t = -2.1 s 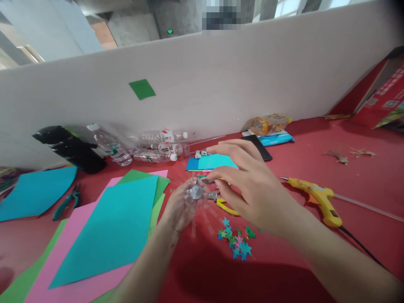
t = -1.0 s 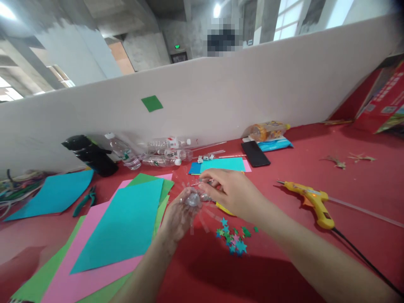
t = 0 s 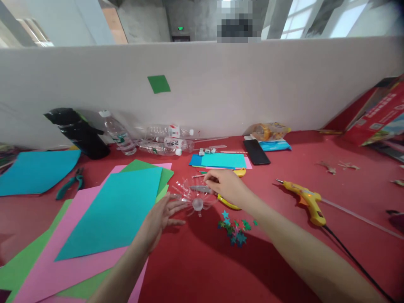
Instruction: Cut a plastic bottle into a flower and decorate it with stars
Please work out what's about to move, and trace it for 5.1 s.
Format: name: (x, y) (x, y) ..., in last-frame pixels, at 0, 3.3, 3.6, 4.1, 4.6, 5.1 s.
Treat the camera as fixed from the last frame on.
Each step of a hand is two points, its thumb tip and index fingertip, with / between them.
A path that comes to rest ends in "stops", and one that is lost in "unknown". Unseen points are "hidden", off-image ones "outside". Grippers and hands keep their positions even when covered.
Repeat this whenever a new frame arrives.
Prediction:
yellow hot glue gun: (307, 198) (280, 190) (273, 162) (269, 172) (269, 172) (264, 177)
left hand: (174, 193)/(180, 196) (175, 201)/(180, 203) (231, 252)/(239, 248) (256, 226)/(255, 227) (251, 221)/(255, 227) (264, 228)/(262, 230)
right hand: (209, 182)/(206, 186) (282, 198)/(290, 200) (271, 175)/(271, 172) (263, 182)/(263, 184) (260, 182)/(262, 185) (257, 186)/(259, 191)

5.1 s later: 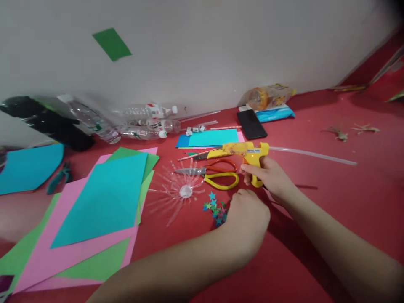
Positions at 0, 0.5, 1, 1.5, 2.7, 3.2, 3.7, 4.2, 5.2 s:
yellow hot glue gun: (249, 155) (252, 153) (252, 152) (256, 147) (255, 148) (256, 147) (255, 147) (251, 156) (216, 172)
small green paper star: (244, 200) (244, 200) (244, 200) (244, 200) hidden (246, 201) (241, 200) (234, 199) (206, 206)
left hand: (250, 208)/(249, 209) (247, 201)/(249, 204) (246, 200)/(247, 203) (242, 198)/(240, 198) (248, 208)/(248, 211) (245, 202)/(244, 204) (243, 199)/(244, 200) (227, 206)/(236, 208) (202, 209)/(205, 215)
right hand: (242, 165)/(245, 170) (243, 165)/(247, 168) (244, 166)/(248, 167) (249, 162)/(252, 163) (248, 161)/(253, 161) (249, 160)/(254, 160) (249, 161)/(253, 160) (240, 180)/(241, 175) (200, 199)/(199, 195)

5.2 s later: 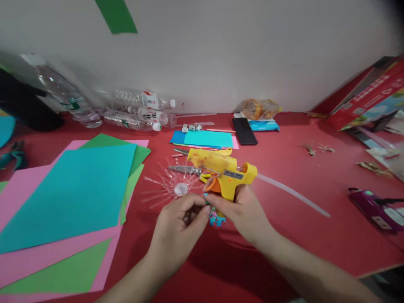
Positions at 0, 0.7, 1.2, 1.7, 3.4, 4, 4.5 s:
yellow hot glue gun: (225, 171) (243, 143) (242, 172) (237, 169) (198, 208) (220, 156) (215, 165)
small green paper star: (209, 205) (172, 149) (163, 150) (167, 152) (135, 132) (170, 159) (176, 160)
left hand: (206, 207)/(209, 213) (168, 154)/(167, 158) (158, 150)/(161, 156) (163, 153)/(166, 161) (131, 135)/(135, 140) (170, 158)/(172, 162) (176, 158)/(178, 165)
right hand: (208, 197)/(206, 193) (229, 160)/(216, 159) (222, 180)/(210, 174) (222, 176)/(210, 180) (200, 223)/(192, 226) (215, 164)/(218, 173) (210, 158)/(221, 166)

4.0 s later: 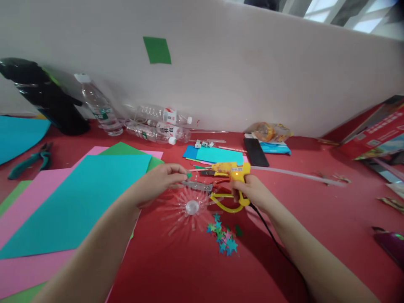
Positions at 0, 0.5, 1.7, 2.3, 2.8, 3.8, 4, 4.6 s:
yellow hot glue gun: (234, 175) (228, 184) stops
small green paper star: (189, 175) (197, 178) (207, 183) (204, 194) hidden hidden hidden hidden
left hand: (190, 175)/(190, 178) (199, 176)/(198, 183) (202, 182)/(198, 185) (196, 212)/(199, 203) (195, 217)/(203, 200) (195, 213)/(203, 201) (196, 214)/(204, 200) (196, 214)/(205, 205)
right hand: (230, 184)/(233, 194) (227, 178)/(238, 187) (215, 180)/(215, 187) (210, 192)/(211, 195) (210, 200)/(210, 210) (212, 204)/(212, 211) stops

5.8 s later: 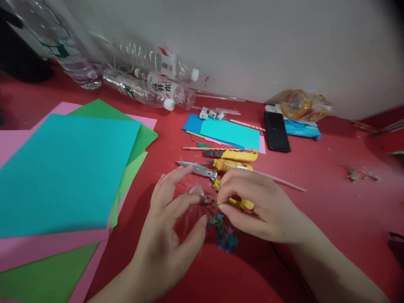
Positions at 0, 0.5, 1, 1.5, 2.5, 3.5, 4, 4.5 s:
small green paper star: (213, 203) (212, 212) hidden hidden hidden (203, 215) stops
left hand: (197, 213)/(206, 205) (187, 210)/(195, 212) (190, 210)/(203, 216) (191, 211)/(206, 217) (187, 214)/(201, 218) (191, 215)/(204, 217) (191, 214)/(205, 215) (194, 218)/(204, 218)
right hand: (223, 203)/(225, 212) (221, 211)/(222, 220) (219, 213)/(218, 224) (217, 216)/(214, 225) (212, 220)/(214, 229) (215, 213)/(213, 219) stops

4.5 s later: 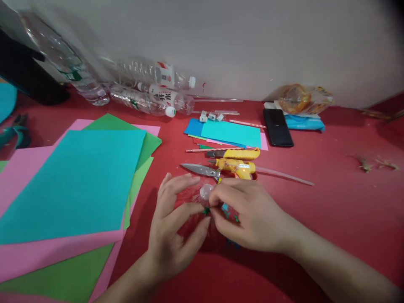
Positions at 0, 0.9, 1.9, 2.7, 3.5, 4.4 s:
small green paper star: (207, 210) (200, 191) (206, 199) hidden (206, 197) (208, 193)
left hand: (200, 215)/(208, 214) (193, 189)/(198, 194) (202, 201)/(206, 203) (204, 198)/(205, 202) (201, 195)/(202, 197) (184, 190)/(191, 182)
right hand: (217, 209)/(217, 214) (217, 200)/(213, 203) (213, 199)/(217, 207) (213, 196)/(210, 204) (213, 195)/(213, 204) (239, 181)/(232, 185)

